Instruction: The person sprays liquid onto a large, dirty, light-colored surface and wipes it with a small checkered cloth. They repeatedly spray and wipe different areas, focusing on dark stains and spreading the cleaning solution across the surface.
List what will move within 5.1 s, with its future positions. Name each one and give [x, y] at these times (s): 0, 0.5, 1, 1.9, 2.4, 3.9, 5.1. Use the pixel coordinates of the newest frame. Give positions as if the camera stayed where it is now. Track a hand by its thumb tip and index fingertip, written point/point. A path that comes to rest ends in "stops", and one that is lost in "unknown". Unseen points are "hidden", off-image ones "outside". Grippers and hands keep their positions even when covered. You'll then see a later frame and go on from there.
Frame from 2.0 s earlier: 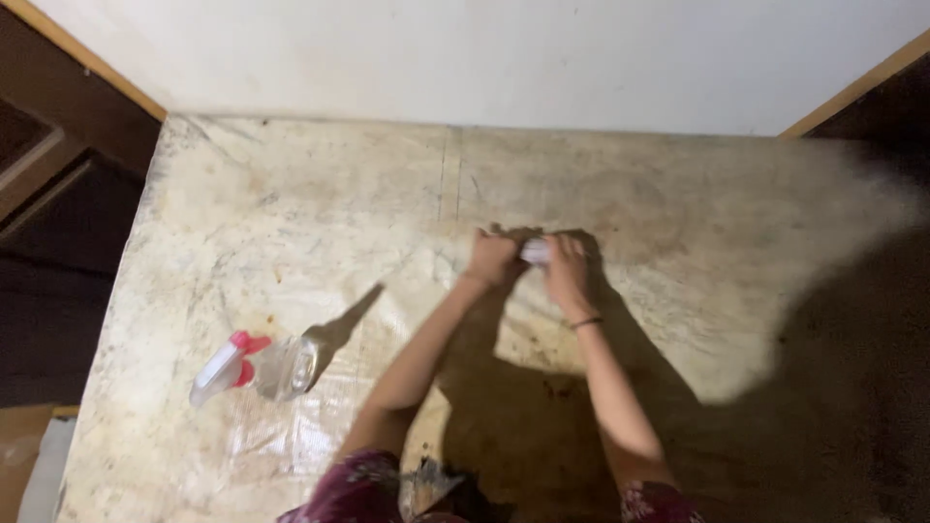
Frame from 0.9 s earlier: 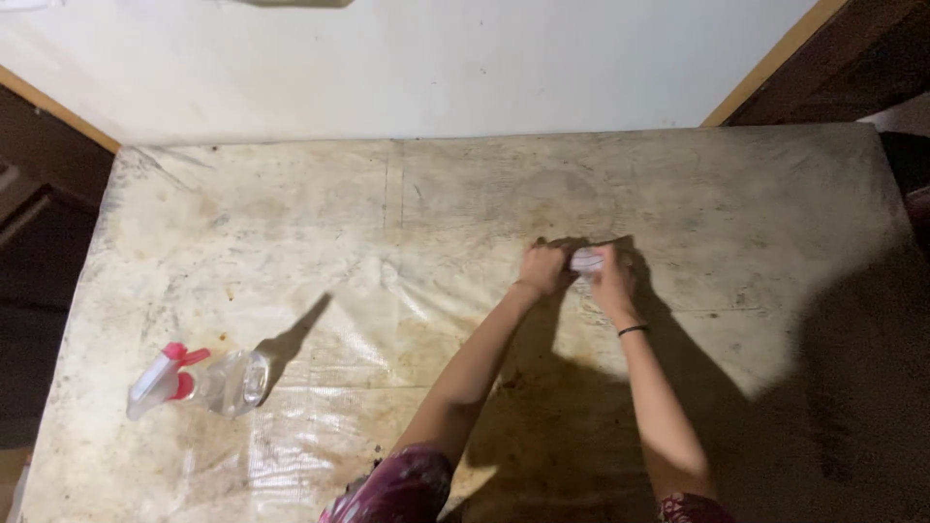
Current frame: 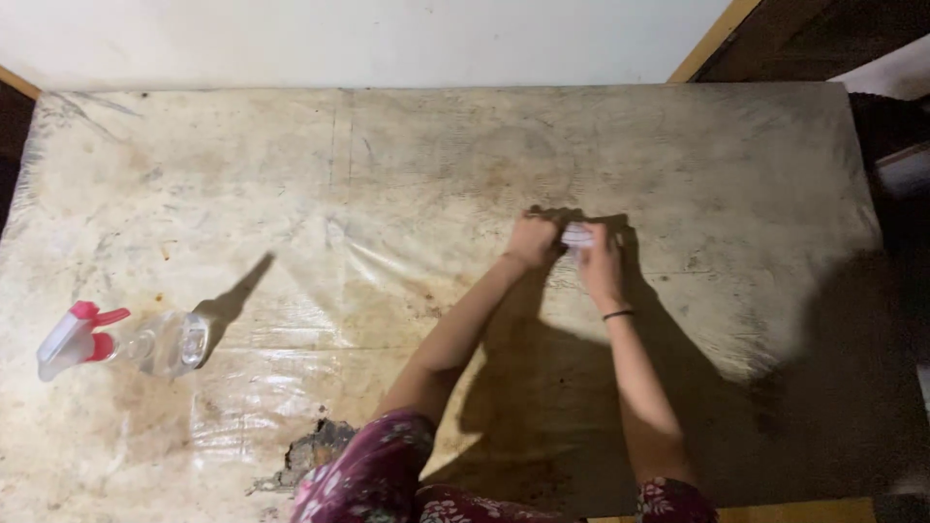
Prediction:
small checkered cloth: [575, 235] [511, 231] [490, 286] [502, 288] [497, 183] [518, 201] [500, 288]
left hand: [574, 246]/[570, 218] [503, 246]/[495, 227] [487, 300]/[486, 274] [492, 304]/[482, 287] [476, 196]/[478, 176] [497, 205]/[500, 192] [490, 293]/[489, 274]
right hand: [584, 251]/[586, 222] [522, 246]/[519, 218] [507, 300]/[499, 278] [513, 303]/[506, 281] [501, 192]/[496, 170] [523, 213]/[523, 195] [509, 302]/[507, 274]

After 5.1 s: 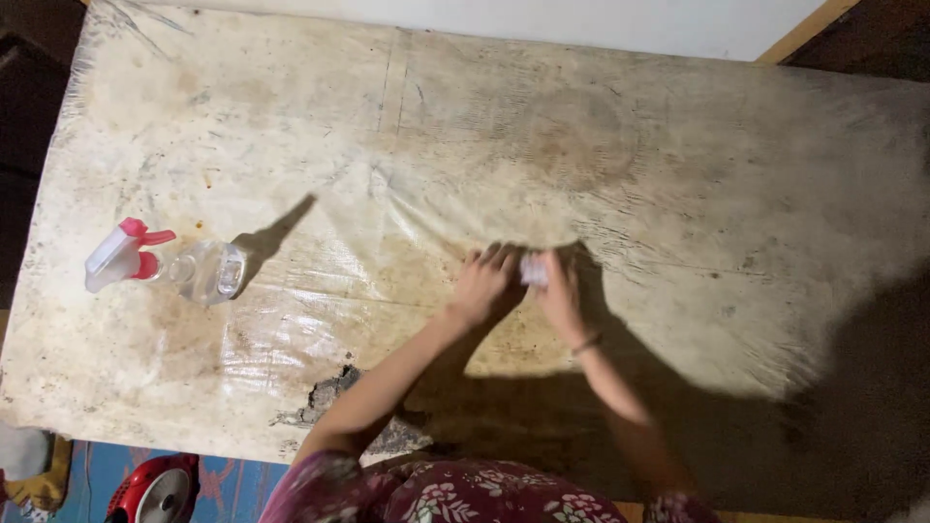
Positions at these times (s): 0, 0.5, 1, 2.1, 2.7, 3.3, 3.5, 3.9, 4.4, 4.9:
small checkered cloth: [532, 270] [506, 157] [491, 256] [492, 169] [466, 290] [460, 289] [455, 261] [452, 238] [536, 226] [631, 228]
left hand: [521, 274]/[523, 255] [486, 150]/[491, 141] [485, 258]/[480, 237] [473, 176]/[480, 156] [448, 302]/[453, 282] [447, 300]/[446, 281] [439, 276]/[449, 245] [427, 246]/[441, 224] [513, 228]/[521, 214] [618, 244]/[617, 218]
right hand: [538, 285]/[541, 257] [502, 152]/[513, 143] [493, 275]/[495, 250] [501, 184]/[500, 163] [473, 306]/[473, 283] [466, 305]/[467, 282] [463, 274]/[466, 253] [465, 254]/[464, 234] [537, 243]/[535, 212] [631, 243]/[633, 212]

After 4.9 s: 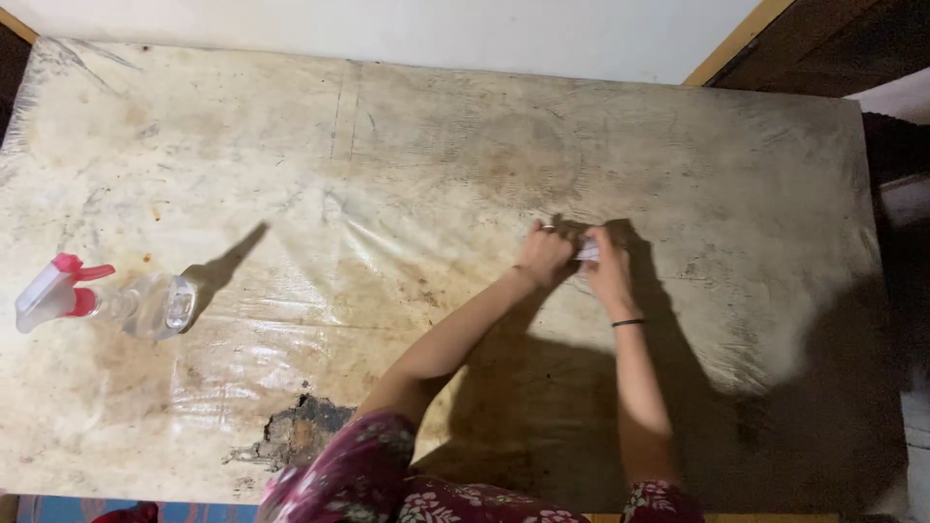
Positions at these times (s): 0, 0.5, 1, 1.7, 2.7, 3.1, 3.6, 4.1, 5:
small checkered cloth: [586, 248] [505, 283] [534, 203] [539, 206] [573, 217] [579, 317] [576, 189] [568, 87] [542, 303]
left hand: [574, 264]/[572, 239] [496, 288]/[496, 264] [516, 202]/[519, 194] [518, 208]/[523, 196] [553, 208]/[559, 198] [563, 329]/[559, 312] [573, 213]/[562, 191] [558, 96]/[554, 93] [527, 305]/[530, 298]
right hand: [587, 262]/[586, 233] [510, 301]/[501, 265] [538, 217]/[535, 187] [541, 223]/[535, 194] [570, 227]/[575, 195] [578, 327]/[576, 298] [577, 208]/[573, 179] [558, 106]/[582, 74] [556, 315]/[542, 285]

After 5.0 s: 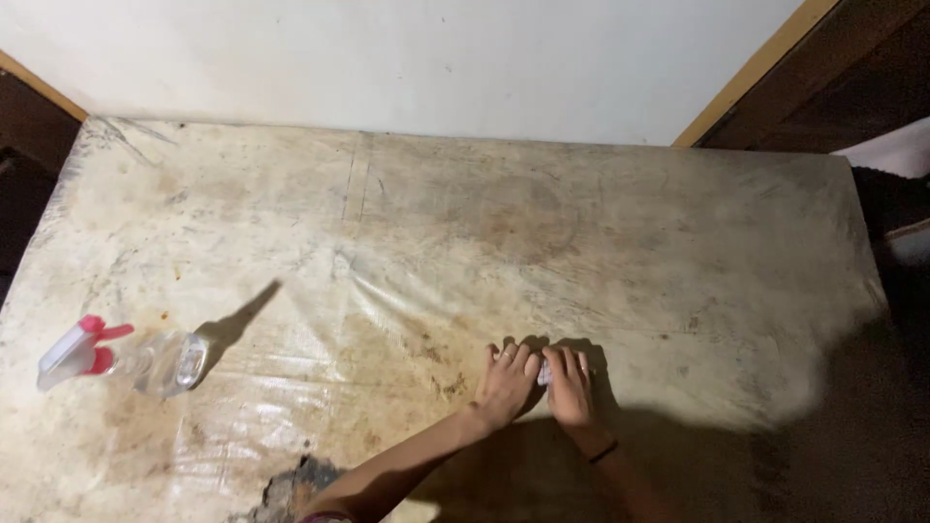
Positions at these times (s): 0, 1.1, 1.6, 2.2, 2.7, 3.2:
small checkered cloth: [543, 372] [508, 289] [493, 408] [461, 314] [463, 326] [463, 326]
left hand: [529, 372]/[532, 365] [509, 306]/[500, 286] [488, 402]/[479, 385] [441, 307]/[454, 287] [441, 326]/[432, 306] [429, 321]/[410, 290]
right hand: [561, 381]/[544, 350] [520, 295]/[512, 273] [510, 409]/[503, 391] [483, 315]/[473, 297] [473, 335]/[495, 305] [576, 320]/[595, 282]

